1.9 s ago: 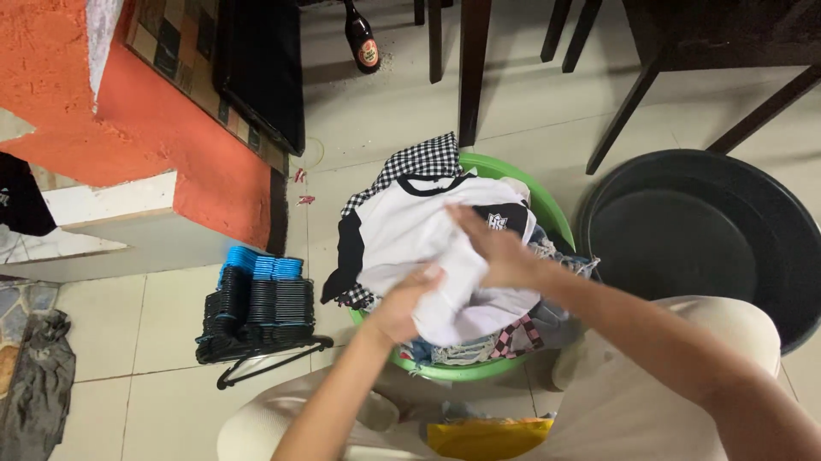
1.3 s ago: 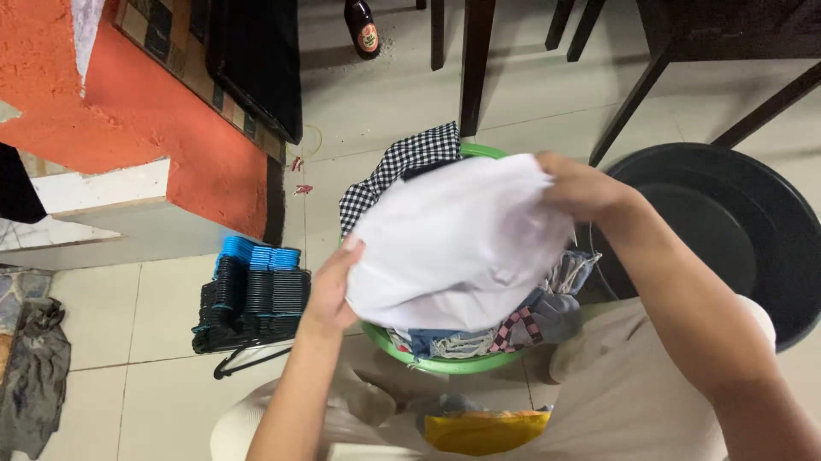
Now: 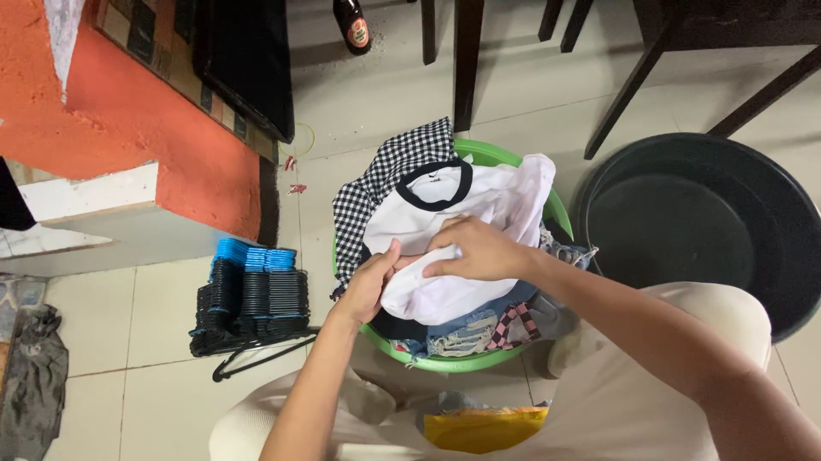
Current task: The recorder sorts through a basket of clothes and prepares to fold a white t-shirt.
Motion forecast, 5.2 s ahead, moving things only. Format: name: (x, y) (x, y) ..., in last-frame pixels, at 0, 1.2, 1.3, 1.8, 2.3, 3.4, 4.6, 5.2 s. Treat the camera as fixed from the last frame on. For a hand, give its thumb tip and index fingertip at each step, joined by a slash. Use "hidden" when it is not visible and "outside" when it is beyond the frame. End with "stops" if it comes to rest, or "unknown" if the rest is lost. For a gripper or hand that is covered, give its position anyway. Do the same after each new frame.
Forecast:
left hand: (394, 243)/(430, 262) (395, 266)/(397, 261) (397, 265)/(398, 260) (397, 264)/(400, 259) (396, 263)/(399, 258) (394, 264)/(387, 260) (397, 265)/(400, 250) (407, 263)/(404, 266)
right hand: (427, 277)/(427, 258) (448, 242)/(452, 238) (451, 246)/(455, 247) (451, 242)/(452, 248) (449, 240)/(453, 247) (452, 252)/(445, 248) (465, 244)/(459, 230) (454, 245)/(458, 244)

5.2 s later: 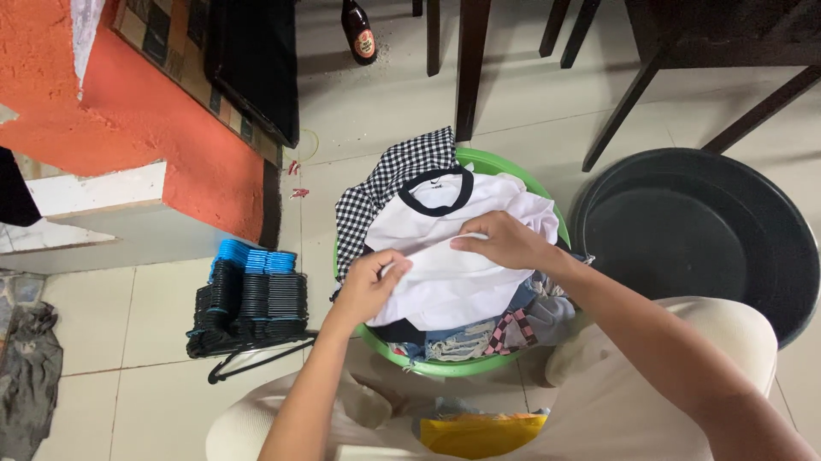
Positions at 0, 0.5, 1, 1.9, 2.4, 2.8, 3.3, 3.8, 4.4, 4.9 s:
left hand: (408, 265)/(404, 269) (405, 264)/(403, 263) (405, 262)/(402, 262) (411, 266)/(405, 264) (398, 256)/(389, 260) (429, 263)/(424, 246) (428, 268)/(425, 264) (408, 263)/(401, 267) (404, 245)/(403, 244) (408, 250)/(407, 256)
right hand: (455, 250)/(458, 249) (455, 251)/(458, 250) (453, 247)/(456, 244) (454, 244)/(457, 243) (454, 250)/(451, 240) (459, 267)/(442, 250) (460, 252)/(452, 242) (476, 235)/(469, 226) (459, 234)/(464, 232) (458, 241)/(457, 244)

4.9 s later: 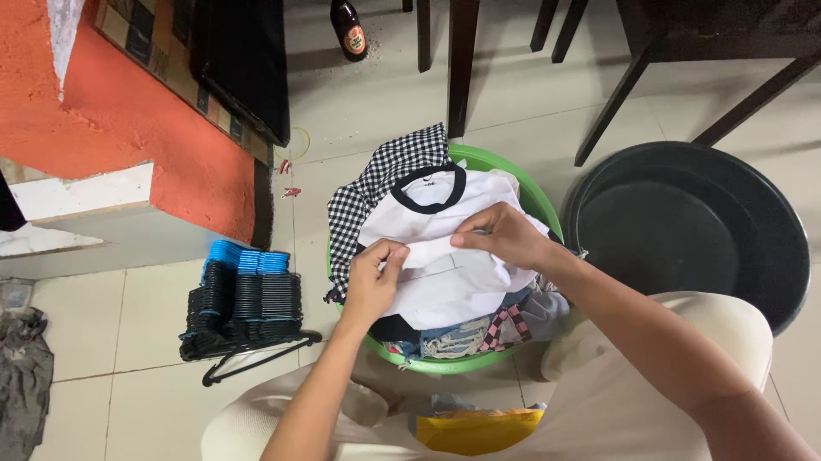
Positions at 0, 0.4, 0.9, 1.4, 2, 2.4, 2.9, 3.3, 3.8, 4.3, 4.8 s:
left hand: (404, 251)/(403, 256) (400, 249)/(398, 250) (401, 249)/(399, 249) (402, 250)/(401, 251) (404, 251)/(401, 251) (405, 252)/(402, 253) (398, 259)/(398, 254) (399, 261)/(395, 251) (429, 265)/(425, 264) (409, 254)/(403, 264) (397, 251)/(401, 244)
right hand: (454, 241)/(453, 243) (454, 238)/(456, 238) (455, 235)/(458, 235) (454, 237)/(458, 237) (454, 237)/(460, 235) (454, 236)/(459, 235) (455, 242)/(458, 234) (458, 249)/(457, 246) (452, 263)/(445, 254) (472, 238)/(470, 230) (460, 236)/(457, 230)

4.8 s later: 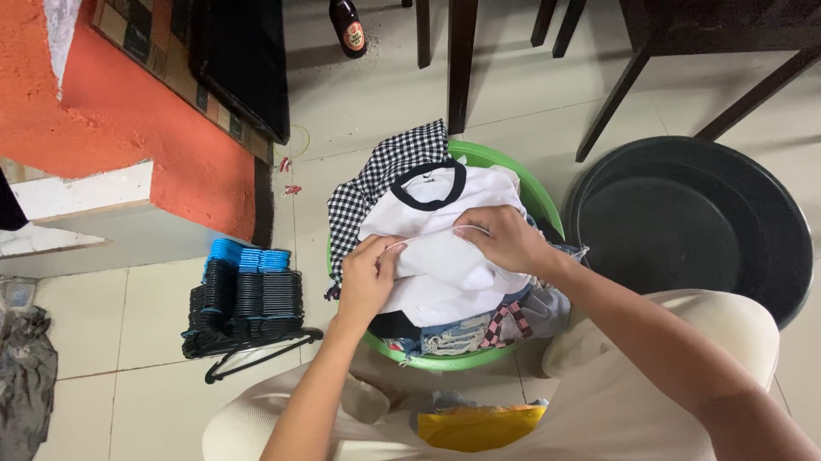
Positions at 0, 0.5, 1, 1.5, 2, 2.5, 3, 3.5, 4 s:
left hand: (397, 248)/(401, 240) (410, 245)/(409, 244) (411, 253)/(409, 254) (407, 252)/(407, 251) (411, 257)/(410, 256) (404, 253)/(404, 252) (405, 253)/(404, 252) (405, 254)/(406, 249) (404, 259)/(400, 260)
right hand: (460, 232)/(457, 226) (452, 243)/(465, 252) (457, 233)/(464, 238) (455, 251)/(459, 250) (455, 235)/(464, 236) (452, 235)/(461, 238) (452, 233)/(461, 239) (453, 240)/(457, 236) (463, 242)/(456, 239)

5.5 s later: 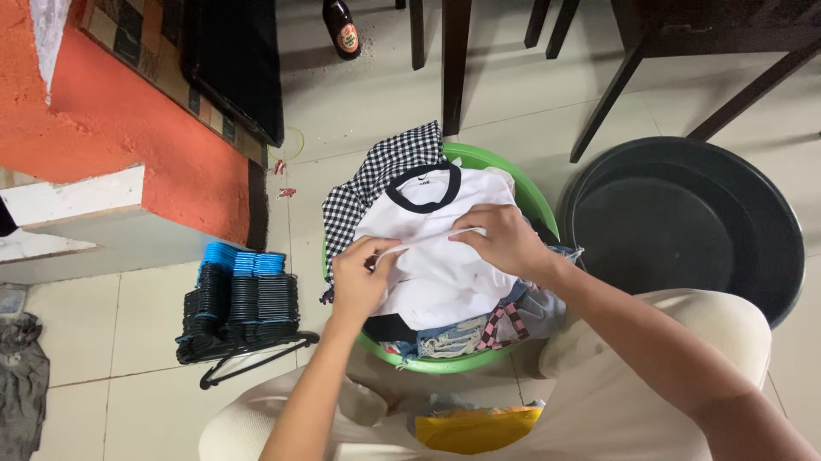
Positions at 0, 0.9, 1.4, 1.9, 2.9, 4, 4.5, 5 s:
left hand: (396, 252)/(396, 243) (399, 252)/(397, 252) (400, 250)/(397, 250) (399, 249)/(397, 250) (396, 253)/(397, 246) (426, 257)/(422, 253) (404, 253)/(402, 249) (400, 245)/(400, 245)

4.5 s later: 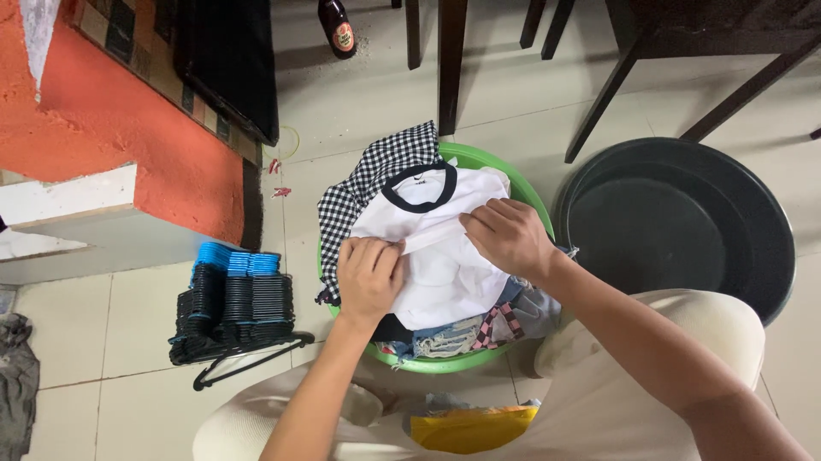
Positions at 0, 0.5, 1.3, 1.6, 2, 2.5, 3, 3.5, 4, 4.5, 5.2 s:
left hand: (402, 251)/(400, 247) (397, 243)/(397, 243) (396, 247)/(395, 246) (400, 248)/(398, 248) (404, 250)/(402, 250) (403, 252)/(402, 253) (405, 253)/(403, 254) (406, 254)/(404, 254) (407, 256)/(403, 251) (398, 252)/(392, 256) (425, 259)/(423, 240)
right hand: (468, 227)/(466, 222) (454, 229)/(464, 235) (452, 232)/(457, 232) (452, 233)/(458, 235) (451, 237)/(454, 247) (455, 229)/(459, 231) (454, 231)/(460, 234) (453, 234)/(459, 233) (454, 240)/(460, 235) (461, 242)/(458, 237) (452, 262)/(448, 254)

